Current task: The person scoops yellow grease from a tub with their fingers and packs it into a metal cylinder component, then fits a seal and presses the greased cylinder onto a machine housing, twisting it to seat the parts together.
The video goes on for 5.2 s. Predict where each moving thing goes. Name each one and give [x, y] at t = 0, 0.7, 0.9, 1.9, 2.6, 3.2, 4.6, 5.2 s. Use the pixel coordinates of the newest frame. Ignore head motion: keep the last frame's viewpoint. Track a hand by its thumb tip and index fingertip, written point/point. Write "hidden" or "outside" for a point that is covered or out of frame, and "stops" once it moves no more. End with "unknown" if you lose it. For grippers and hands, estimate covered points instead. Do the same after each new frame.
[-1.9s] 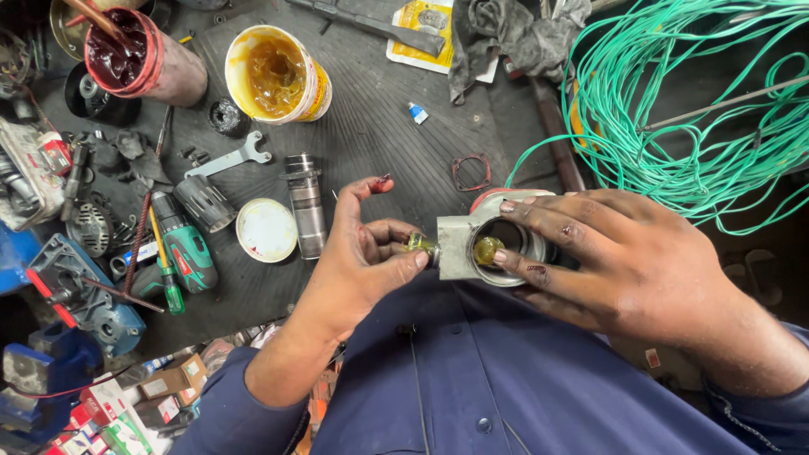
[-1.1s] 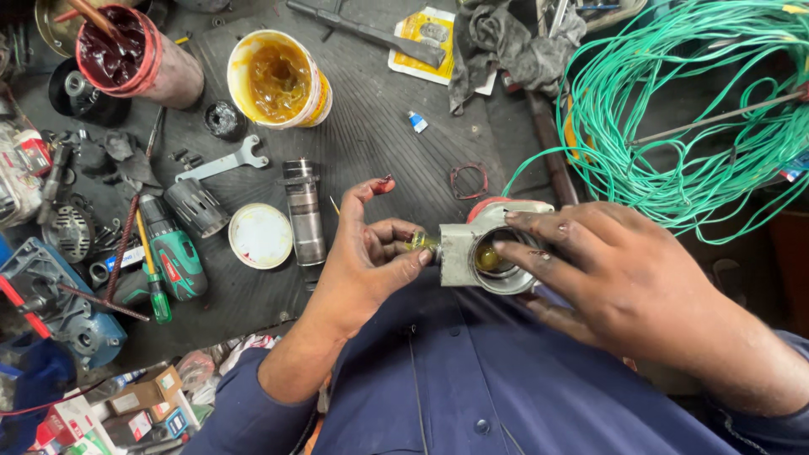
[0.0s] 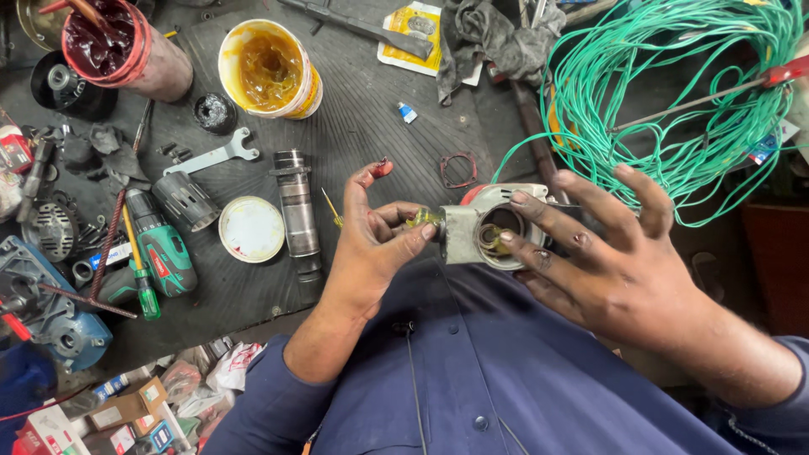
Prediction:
red and grey demolition hammer body: [493, 227] [509, 216] [495, 223] [495, 221] [494, 223] [492, 215] [477, 226] [477, 227]
long steel cylinder barrel: [298, 212] [298, 212] [298, 212] [298, 212] [298, 212] [298, 212] [303, 183] [320, 206]
greasy piston with connecting rod: [423, 221] [452, 207] [448, 203] [434, 208] [429, 214] [418, 220] [416, 231] [421, 252]
left hand: [428, 230]/[388, 169] [451, 219]/[414, 152] [447, 212]/[412, 151] [375, 215]/[403, 171] [403, 253]/[387, 214] [452, 249]/[542, 238] [337, 192]/[369, 159] [352, 227]/[389, 175]
right hand: [530, 277]/[507, 244] [524, 278]/[550, 253] [475, 288]/[475, 182] [500, 269]/[492, 130] [488, 272]/[503, 133] [633, 192]/[580, 79] [454, 280]/[441, 218] [432, 272]/[430, 224]

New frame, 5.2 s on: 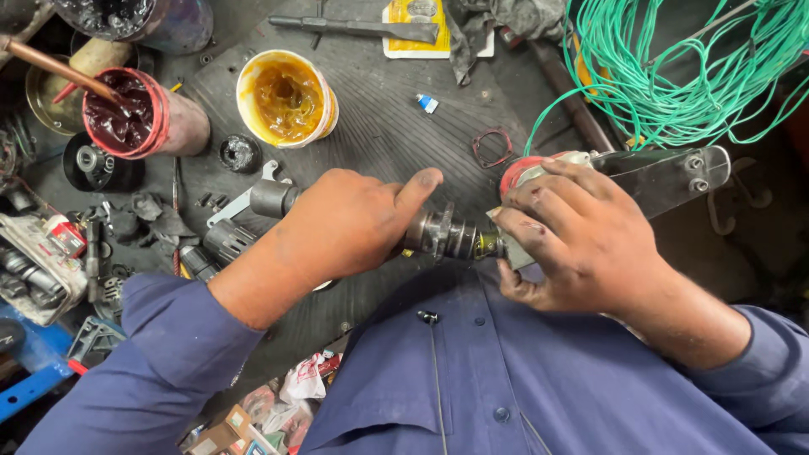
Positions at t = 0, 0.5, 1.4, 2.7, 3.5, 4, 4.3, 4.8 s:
long steel cylinder barrel: [367, 219] [363, 210] [367, 224] [362, 200] [364, 188] [357, 191] [357, 200] [376, 242]
greasy piston with connecting rod: [488, 243] [488, 229] [497, 217] hidden hidden hidden hidden [490, 212]
left hand: [402, 231]/[428, 171] [393, 236]/[427, 158] [402, 239]/[418, 148] [413, 209]/[424, 198] [417, 206]/[422, 196] [409, 207]/[419, 194] [410, 212]/[414, 199] [418, 247]/[418, 214]
right hand: [500, 258]/[492, 213] [501, 246]/[503, 190] [503, 238]/[506, 188] [493, 249]/[503, 214] [488, 248]/[497, 232] [485, 246]/[499, 221] [487, 242]/[500, 218] [495, 231]/[516, 191]

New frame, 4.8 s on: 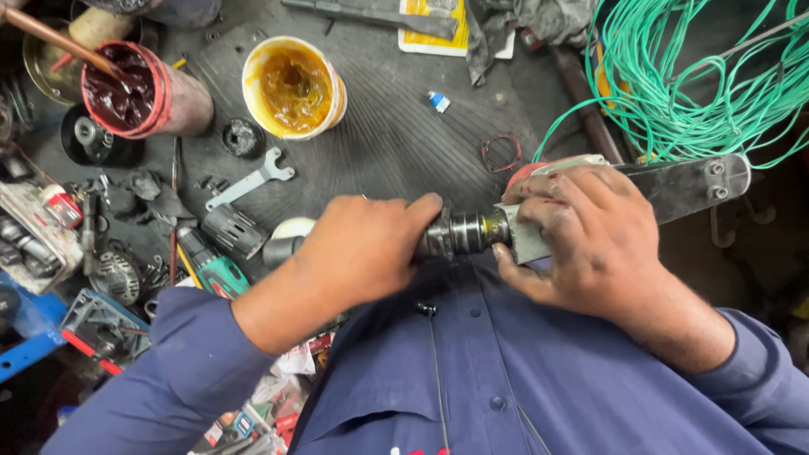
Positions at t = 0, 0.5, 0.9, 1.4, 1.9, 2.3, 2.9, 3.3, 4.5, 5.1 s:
red and grey demolition hammer body: [546, 209] [544, 224] [545, 224] [543, 219] [552, 227] [563, 217] [584, 214] [637, 167] [595, 153] [602, 144]
long steel cylinder barrel: [377, 243] [382, 267] [383, 275] [394, 279] [407, 273] [412, 282] [420, 296] [399, 293] [562, 67] [522, 122]
greasy piston with connecting rod: [496, 227] [501, 246] hidden hidden hidden hidden hidden hidden hidden hidden
left hand: [419, 250]/[422, 218] [423, 261]/[426, 236] [425, 263]/[426, 242] [444, 271]/[442, 241] [467, 273]/[470, 235] [476, 283]/[474, 241] [494, 285]/[485, 240] [579, 247]/[603, 195] [667, 175]/[647, 89] [677, 165]/[654, 99]
right hand: [499, 245]/[524, 209] [564, 209]/[562, 210] [564, 208]/[573, 212] [552, 207]/[563, 210] [559, 210]/[571, 218] [643, 294]/[711, 229] [673, 195]/[626, 134] [608, 161]/[656, 64] [672, 146]/[638, 84] [675, 137]/[626, 94]

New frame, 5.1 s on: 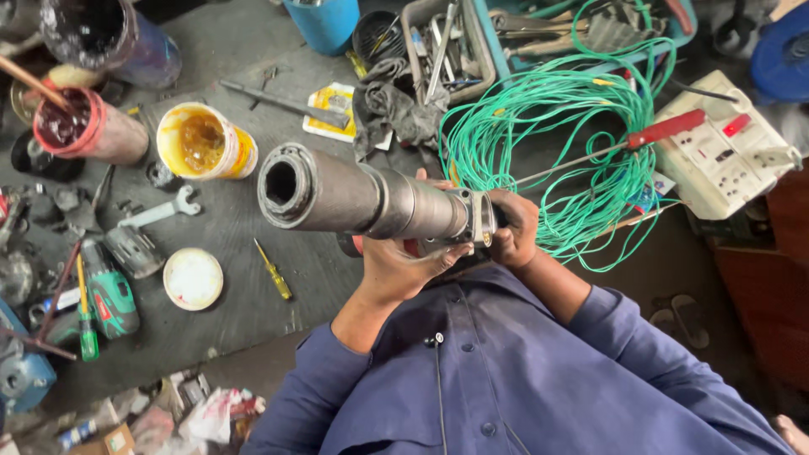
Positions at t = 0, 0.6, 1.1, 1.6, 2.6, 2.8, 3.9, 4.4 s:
red and grey demolition hammer body: [436, 227] [437, 222] [406, 229] [452, 225] [409, 226] [386, 232] [365, 283] [431, 271]
long steel cylinder barrel: [373, 200] [375, 253] [438, 326] [398, 236] [214, 221] [191, 215] [150, 317] [304, 273]
dirty grey rag: [394, 116] [394, 116] [394, 116] [394, 116] [394, 116] [394, 116] [375, 114] [397, 169]
left hand: [468, 248]/[444, 195] [450, 266]/[404, 199] [454, 298]/[392, 215] [454, 256]/[436, 197] [395, 227]/[294, 167] [334, 224]/[263, 177] [305, 303]/[246, 245] [436, 274]/[385, 223]
right hand: [499, 232]/[482, 197] [451, 262]/[454, 201] [472, 305]/[469, 232] [448, 261]/[477, 225] [486, 235]/[488, 168] [481, 230]/[470, 181] [379, 108]/[375, 84] [451, 123]/[430, 133]

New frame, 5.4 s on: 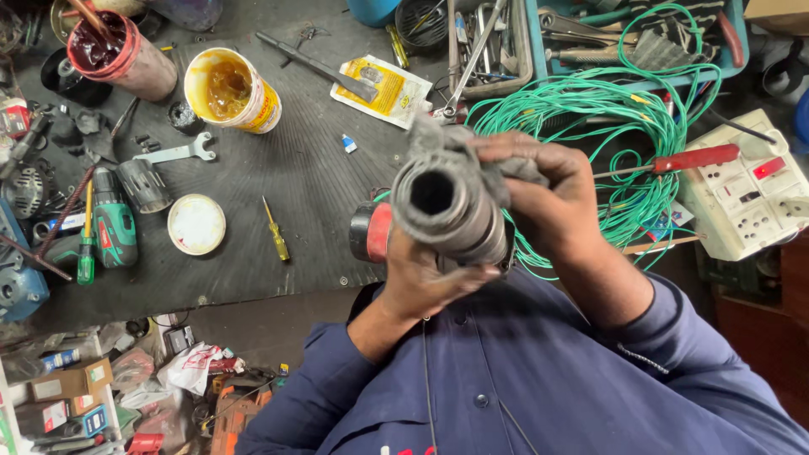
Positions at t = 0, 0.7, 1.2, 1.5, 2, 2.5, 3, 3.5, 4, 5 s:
red and grey demolition hammer body: [411, 236] [428, 250] [404, 248] [388, 247] [428, 252] [453, 239] [597, 217] [570, 197] [354, 243] [316, 248]
long steel cylinder barrel: [453, 212] [454, 199] [501, 223] [520, 306] [568, 315] [648, 223] [794, 201] [765, 180] [532, 154] [378, 165]
dirty grey rag: [487, 162] [386, 226] [401, 223] [369, 173] stops
left hand: [480, 271]/[443, 178] [385, 204]/[427, 188] [371, 241]/[375, 222] [377, 198]/[353, 155] [400, 285]/[385, 198] [390, 257]/[397, 194] [398, 266]/[374, 212] [483, 242]/[498, 220] [311, 310]/[291, 228] [362, 274]/[331, 203]
right hand: [500, 196]/[471, 172] [449, 280]/[461, 148] [459, 274]/[475, 168] [460, 300]/[458, 227] [474, 315]/[516, 216] [517, 269]/[545, 200] [737, 263]/[705, 168] [694, 243]/[679, 150] [432, 251]/[430, 178] [398, 270]/[425, 217]

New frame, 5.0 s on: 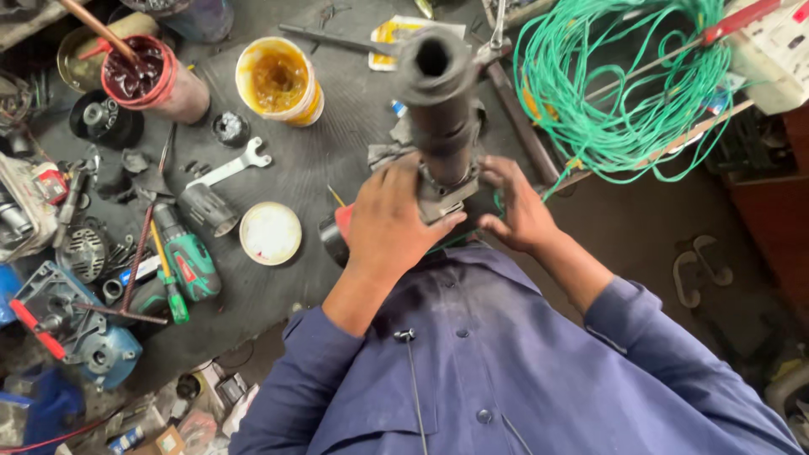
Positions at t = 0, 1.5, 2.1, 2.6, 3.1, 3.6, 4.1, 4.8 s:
red and grey demolition hammer body: [398, 215] [391, 213] [428, 210] [423, 215] [409, 217] [413, 203] [401, 204] [400, 210]
long steel cylinder barrel: [440, 114] [433, 193] [445, 274] [414, 292] [433, 296] [416, 272] [451, 269] [506, 271]
dirty grey rag: [398, 142] [369, 130] [371, 198] [367, 203] [303, 213] [352, 181] stops
left hand: [461, 219]/[418, 154] [437, 199]/[396, 121] [376, 174]/[381, 192] [316, 173]/[352, 193] [307, 203]/[301, 208] [422, 216]/[401, 149] [446, 234]/[432, 180] [454, 251]/[442, 188]
right hand: [476, 217]/[485, 160] [438, 69]/[386, 117] [476, 240]/[448, 168] [462, 244]/[438, 183] [447, 256]/[441, 194] [468, 236]/[444, 176] [480, 238]/[457, 176] [476, 234]/[470, 180]

